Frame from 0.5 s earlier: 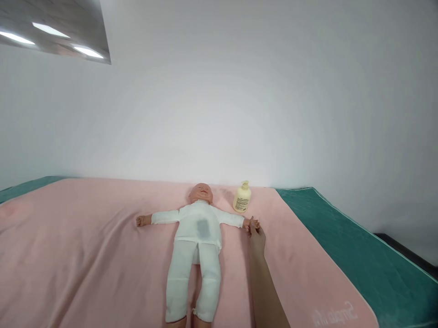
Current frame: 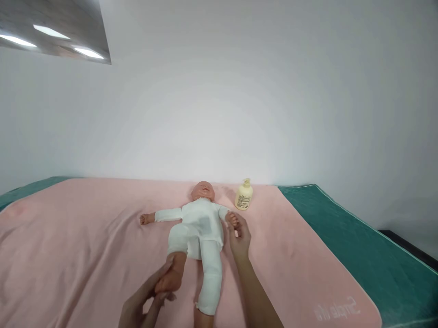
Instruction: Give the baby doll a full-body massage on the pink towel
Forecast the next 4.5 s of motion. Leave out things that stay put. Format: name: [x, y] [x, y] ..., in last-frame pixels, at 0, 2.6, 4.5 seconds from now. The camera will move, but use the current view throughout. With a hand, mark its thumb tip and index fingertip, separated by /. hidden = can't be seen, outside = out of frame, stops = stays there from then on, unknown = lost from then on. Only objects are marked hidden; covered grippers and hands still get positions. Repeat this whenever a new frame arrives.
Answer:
right hand: [232, 222]/[234, 212] [216, 232]/[208, 224] [215, 234]/[206, 226]

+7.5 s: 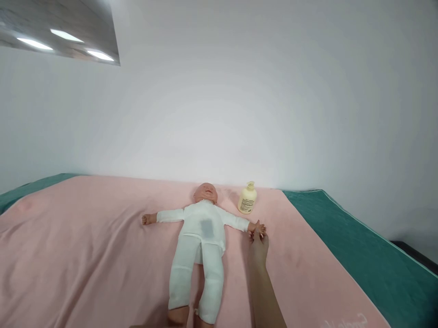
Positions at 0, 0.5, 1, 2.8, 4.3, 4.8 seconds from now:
right hand: [256, 223]/[254, 227] [256, 224]/[255, 226] [219, 233]/[214, 223] [236, 227]/[240, 220] [256, 225]/[255, 225] [243, 287]/[255, 265]

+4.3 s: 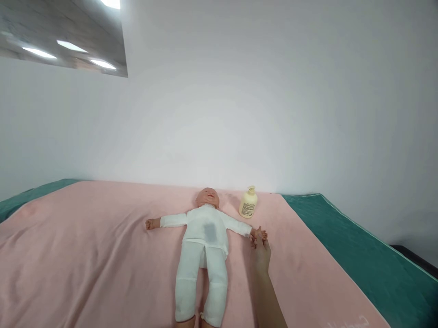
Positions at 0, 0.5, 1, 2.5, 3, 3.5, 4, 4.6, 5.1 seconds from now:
right hand: [259, 229]/[258, 229] [248, 290]/[259, 268] unknown

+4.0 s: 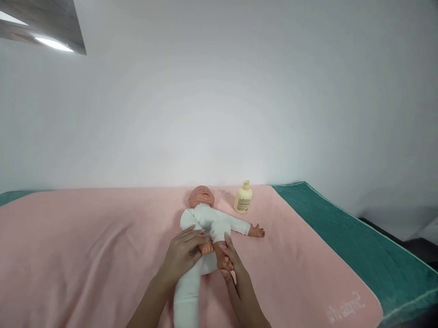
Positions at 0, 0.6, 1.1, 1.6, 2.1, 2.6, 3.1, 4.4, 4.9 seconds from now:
left hand: [200, 243]/[209, 240] [153, 218]/[152, 215] unknown

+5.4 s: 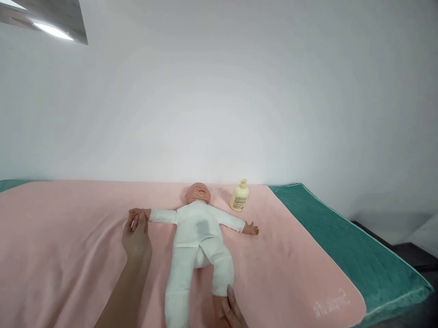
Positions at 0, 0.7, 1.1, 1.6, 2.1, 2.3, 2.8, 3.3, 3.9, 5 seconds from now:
right hand: [216, 286]/[215, 257] [222, 247]/[223, 223] [224, 264]/[224, 237] unknown

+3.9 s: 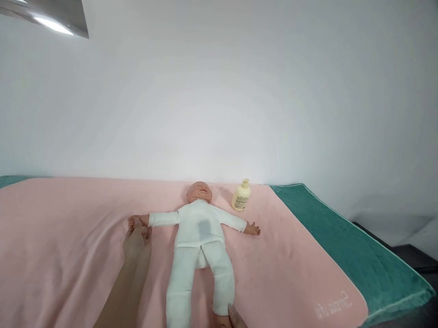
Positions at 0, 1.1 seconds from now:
left hand: [141, 217]/[142, 219] [197, 238]/[206, 235]
right hand: [213, 264]/[212, 249] [228, 254]/[229, 232]

